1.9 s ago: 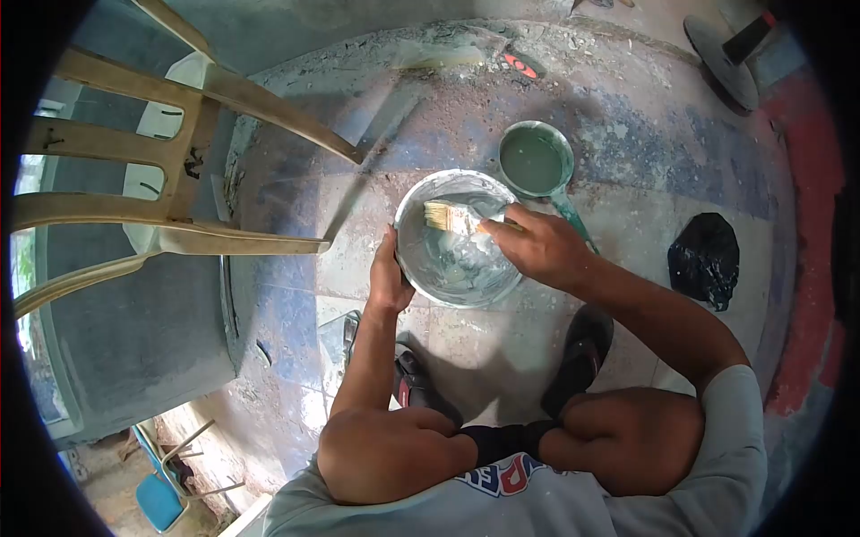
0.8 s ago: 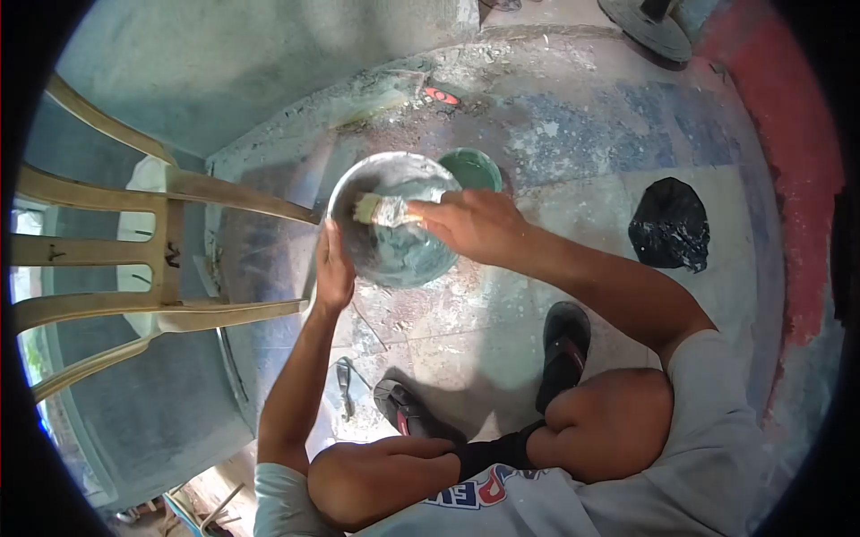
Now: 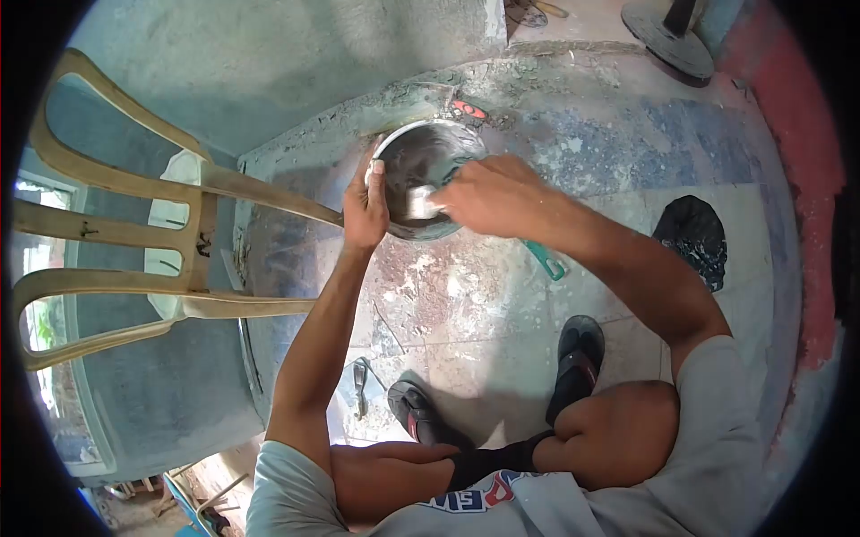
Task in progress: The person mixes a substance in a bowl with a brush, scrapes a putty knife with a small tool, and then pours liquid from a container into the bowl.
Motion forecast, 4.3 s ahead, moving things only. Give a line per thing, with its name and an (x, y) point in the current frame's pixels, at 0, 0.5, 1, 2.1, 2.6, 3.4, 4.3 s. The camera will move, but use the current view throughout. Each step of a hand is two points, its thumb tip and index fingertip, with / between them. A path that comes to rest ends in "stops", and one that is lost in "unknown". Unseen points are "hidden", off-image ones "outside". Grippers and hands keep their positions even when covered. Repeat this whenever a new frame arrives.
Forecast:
round paint-stained mixing bowl: (427, 180) (413, 190) (423, 203) (419, 200) (396, 164) (403, 175) (368, 187)
paintbrush with yellow handle: (427, 201) (404, 201) (407, 200) (440, 167) (435, 169) (437, 215) (495, 192)
left hand: (377, 163)/(381, 142) (359, 174)/(369, 155) (373, 181)/(387, 172) (384, 170)/(383, 160) (347, 150)/(349, 131) (349, 161)/(351, 145) (314, 178)/(317, 167)
right hand: (456, 204)/(451, 207) (427, 206)/(412, 200) (442, 207)/(412, 199) (463, 174)/(455, 164) (462, 178)/(460, 170) (463, 211)/(457, 211) (518, 194)/(517, 196)

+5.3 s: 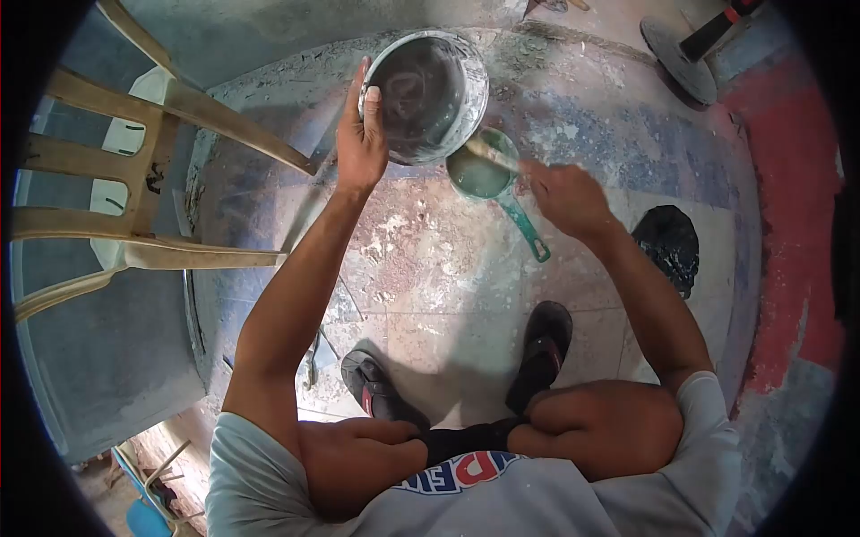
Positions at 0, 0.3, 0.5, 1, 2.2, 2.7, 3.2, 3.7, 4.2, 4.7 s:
round paint-stained mixing bowl: (423, 98) (431, 98) (429, 96) (457, 116) (472, 101) (481, 85) (477, 86) (473, 95) (481, 100) (473, 99)
paintbrush with yellow handle: (503, 160) (513, 169) (519, 168) (449, 141) (522, 79) (533, 111) (494, 154) (516, 112) (509, 90) (508, 116)
left hand: (375, 89)/(367, 62) (382, 89)/(376, 60) (376, 86)/(373, 62) (397, 84)/(417, 81) (430, 82)/(433, 52) (436, 72)/(440, 39) (426, 74)/(427, 48) (413, 75)/(418, 53) (423, 76)/(426, 54) (422, 74)/(422, 53)
right hand: (536, 183)/(527, 173) (545, 191)/(537, 176) (553, 186)/(543, 168) (481, 157)/(462, 140) (550, 122)/(539, 112) (561, 129)/(552, 117) (524, 172)/(508, 157) (550, 148)/(542, 117) (530, 142)/(515, 118) (532, 138)/(516, 119)

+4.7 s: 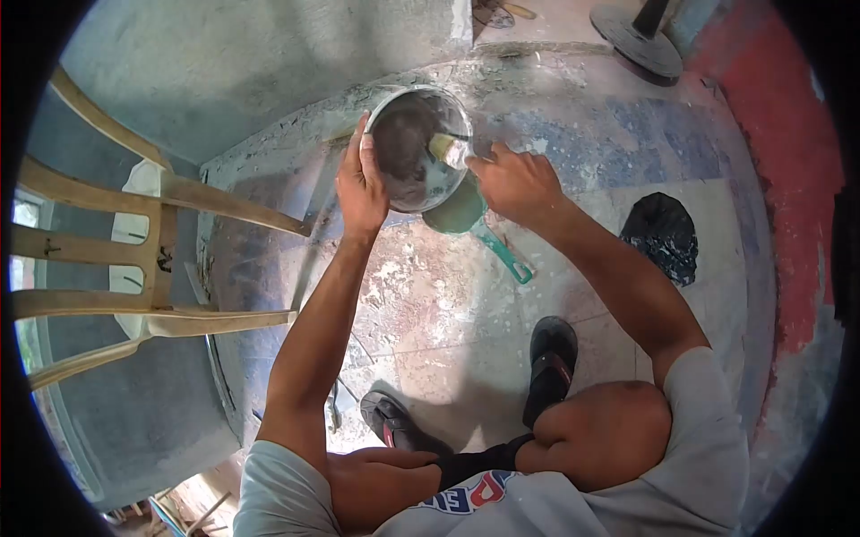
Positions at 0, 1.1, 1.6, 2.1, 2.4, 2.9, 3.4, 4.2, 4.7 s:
round paint-stained mixing bowl: (418, 148) (428, 160) (431, 163) (423, 149) (418, 147) (425, 150) (416, 153) (431, 152) (424, 144)
paintbrush with yellow handle: (458, 153) (439, 119) (449, 122) (470, 146) (472, 144) (411, 186) (429, 198) (444, 118) (460, 130)
left hand: (364, 138)/(365, 116) (381, 142)/(378, 121) (383, 141)/(380, 122) (387, 133)/(380, 104) (382, 133)/(375, 106) (349, 143)/(374, 135) (343, 150)/(357, 126) (370, 140)/(379, 122) (373, 134)/(377, 115)
right hand: (484, 169)/(467, 154) (486, 149)/(469, 124) (491, 139)/(480, 124) (499, 169)/(486, 148) (501, 165)/(495, 152) (439, 198)/(424, 182) (458, 207)/(447, 196) (487, 149)/(468, 124) (486, 155)/(475, 133)

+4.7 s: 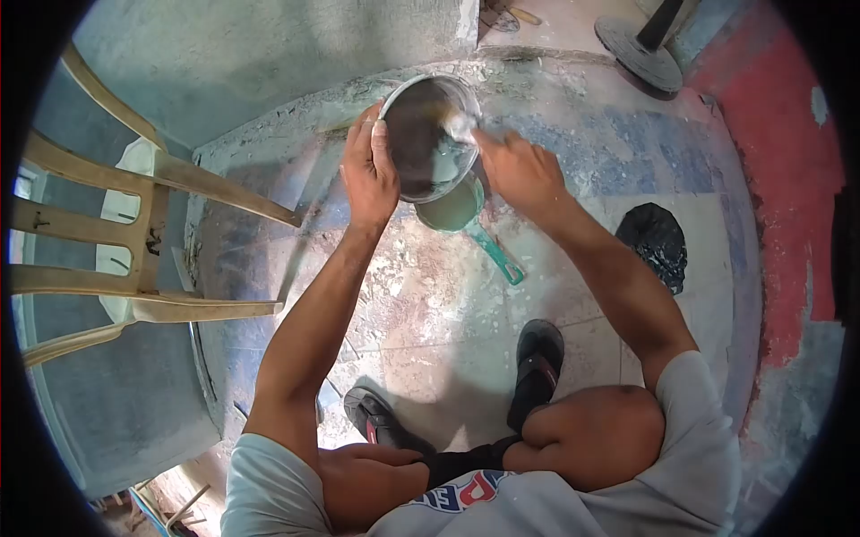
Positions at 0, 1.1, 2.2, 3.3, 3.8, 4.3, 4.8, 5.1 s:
round paint-stained mixing bowl: (427, 138) (444, 137) (451, 143) (416, 142) (404, 143) (423, 140) (425, 134) (445, 122)
paintbrush with yellow handle: (462, 128) (464, 166) (450, 171) (472, 199) (456, 166) (424, 160) (451, 155) (464, 140)
left hand: (378, 125)/(382, 107) (393, 136)/(405, 105) (401, 145)/(413, 116) (370, 139)/(374, 111) (349, 136)/(352, 115) (369, 130)/(370, 106) (379, 135)/(386, 105) (390, 128)/(403, 96)
right hand: (487, 154)/(477, 132) (494, 171)/(484, 161) (477, 175)/(460, 170) (496, 204)/(486, 201) (492, 170)/(486, 162) (462, 174)/(433, 168) (474, 161)/(465, 153) (497, 146)/(487, 135)

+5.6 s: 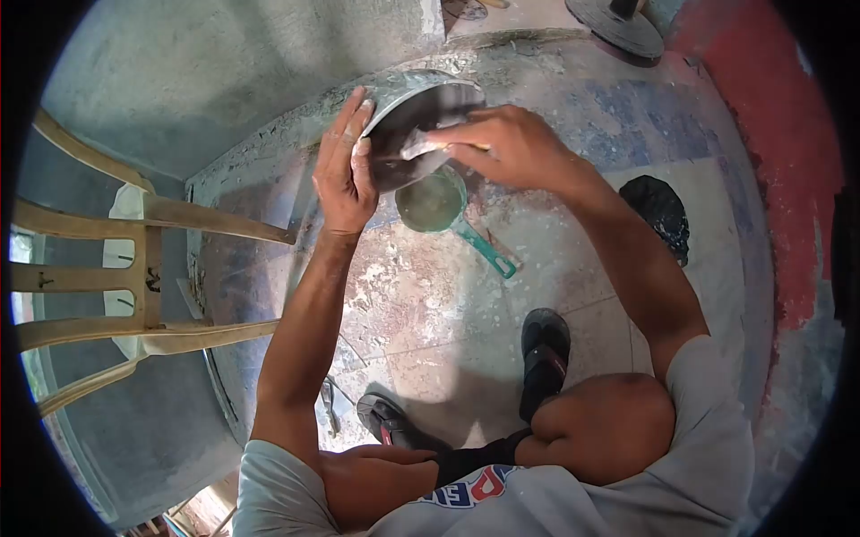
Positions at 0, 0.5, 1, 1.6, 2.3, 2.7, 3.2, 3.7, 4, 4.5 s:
round paint-stained mixing bowl: (418, 130) (394, 127) (397, 131) (387, 139) (388, 151) (383, 155) (397, 161) (391, 123) (396, 126) (379, 137)
paintbrush with yellow handle: (425, 142) (389, 170) (383, 152) (420, 106) (402, 112) (434, 127) (420, 120) (436, 97) (436, 143) (459, 186)
left hand: (359, 137)/(369, 103) (315, 139)/(324, 101) (316, 140)/(326, 109) (330, 136)/(331, 114) (340, 132)/(338, 113) (339, 134)/(337, 116) (356, 139)/(354, 123) (350, 125)/(352, 93) (350, 134)/(356, 101) (324, 132)/(328, 106)
right hand: (455, 149)/(438, 139) (424, 178)/(403, 163) (417, 166)/(404, 158) (454, 130)/(441, 110) (451, 145)/(422, 120) (469, 148)/(449, 127) (460, 143)/(440, 120) (471, 128)/(462, 109) (461, 148)/(454, 138) (492, 186)/(484, 177)

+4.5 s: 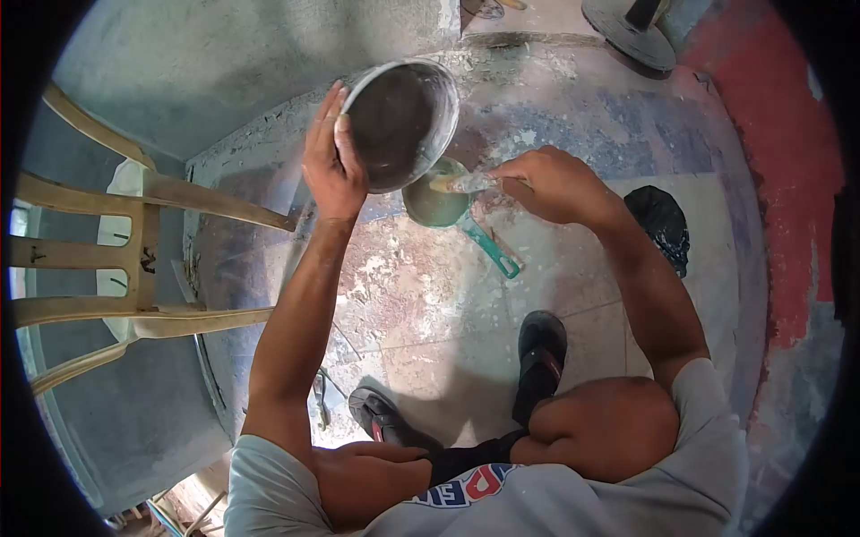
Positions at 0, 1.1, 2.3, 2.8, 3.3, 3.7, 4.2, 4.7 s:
round paint-stained mixing bowl: (396, 126) (349, 262) (391, 276) stops
paintbrush with yellow handle: (472, 183) (459, 198) (452, 201) (428, 211) (411, 215) (404, 218) stops
green plastic water dipper: (438, 195) (438, 195) (421, 201) (401, 218) (384, 219) (378, 224) (375, 220) (373, 217)
left hand: (340, 117)/(346, 90) (300, 269)/(315, 267) (337, 292)/(326, 270) (335, 297)/(323, 273) (335, 294)/(323, 268) (333, 294)/(320, 267) (335, 295)/(324, 269) (341, 301)/(334, 274)
right hand: (506, 185)/(497, 175) (476, 200)/(470, 187) (448, 210)/(446, 187) (431, 230)/(433, 190) (414, 234)/(412, 209) (407, 236)/(406, 207) (405, 233)/(403, 214) (404, 231)/(401, 211)

